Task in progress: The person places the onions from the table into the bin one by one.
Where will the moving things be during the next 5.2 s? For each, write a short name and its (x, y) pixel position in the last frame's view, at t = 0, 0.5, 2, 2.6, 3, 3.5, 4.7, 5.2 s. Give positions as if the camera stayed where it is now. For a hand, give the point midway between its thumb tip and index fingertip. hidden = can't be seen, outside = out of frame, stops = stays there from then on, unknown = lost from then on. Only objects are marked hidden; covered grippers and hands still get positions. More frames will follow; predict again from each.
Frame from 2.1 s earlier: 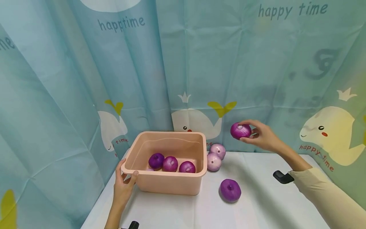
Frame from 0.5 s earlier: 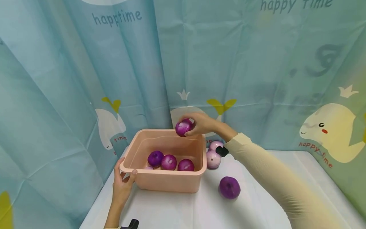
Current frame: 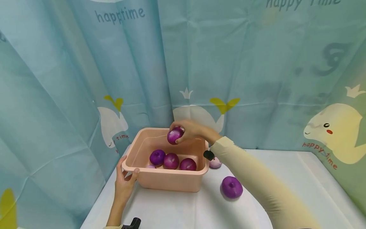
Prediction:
magenta onion: (175, 136) (174, 139) (185, 157) stops
dark purple onion: (232, 188) (232, 188) (232, 188) (232, 188) (232, 188) (231, 187) (231, 187) (234, 169)
right hand: (173, 138) (172, 141) (199, 131) (222, 157) (228, 175) (231, 186) (230, 187) (232, 171)

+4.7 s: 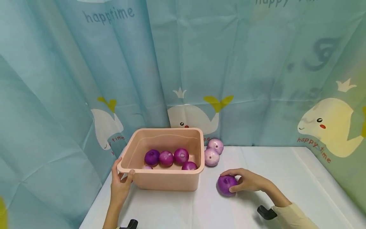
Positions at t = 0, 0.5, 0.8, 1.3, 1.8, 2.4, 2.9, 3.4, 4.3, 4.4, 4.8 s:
dark purple onion: (227, 185) (230, 168) (229, 147) (228, 129) (219, 126) (187, 127) (172, 139) (170, 141) hidden hidden hidden
right hand: (226, 185) (227, 169) (227, 148) (226, 130) (216, 127) (184, 129) (168, 141) (166, 143) (187, 128) (192, 128) (207, 129)

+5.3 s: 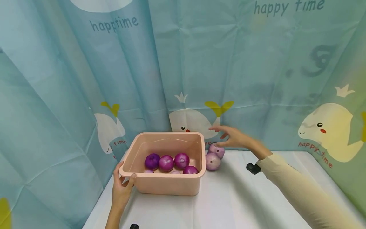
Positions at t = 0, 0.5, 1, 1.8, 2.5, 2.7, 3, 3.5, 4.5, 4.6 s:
pale pink onion: (217, 151) (217, 151) (217, 151) (217, 151) (224, 156) (226, 152) (228, 140) (230, 121) (203, 124) (198, 124)
right hand: (212, 138) (217, 151) (218, 151) (217, 152) (223, 156) (225, 152) (227, 141) (231, 122) (203, 124) (197, 125)

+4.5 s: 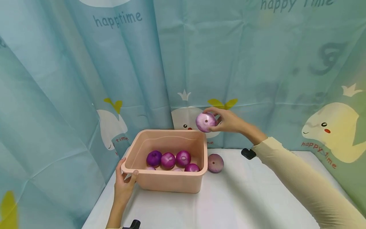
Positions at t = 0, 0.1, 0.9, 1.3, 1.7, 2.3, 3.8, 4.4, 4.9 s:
pale pink onion: (206, 122) (200, 123) (173, 137) (169, 139) (170, 143) (175, 160) stops
right hand: (206, 123) (200, 123) (171, 137) (168, 140) (167, 140) (171, 131) (229, 137) (225, 140) (216, 150)

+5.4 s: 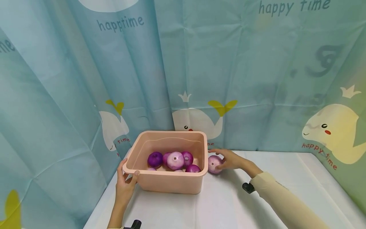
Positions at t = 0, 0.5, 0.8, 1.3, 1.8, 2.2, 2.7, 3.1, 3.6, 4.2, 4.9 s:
pale pink onion: (215, 164) (215, 164) (215, 164) (215, 164) (220, 156) (223, 134) (225, 123) (219, 125) (193, 129) (177, 135) (174, 139)
right hand: (212, 161) (211, 165) (211, 165) (211, 165) (216, 157) (222, 136) (223, 125) (218, 127) (191, 130) (174, 138) (171, 142)

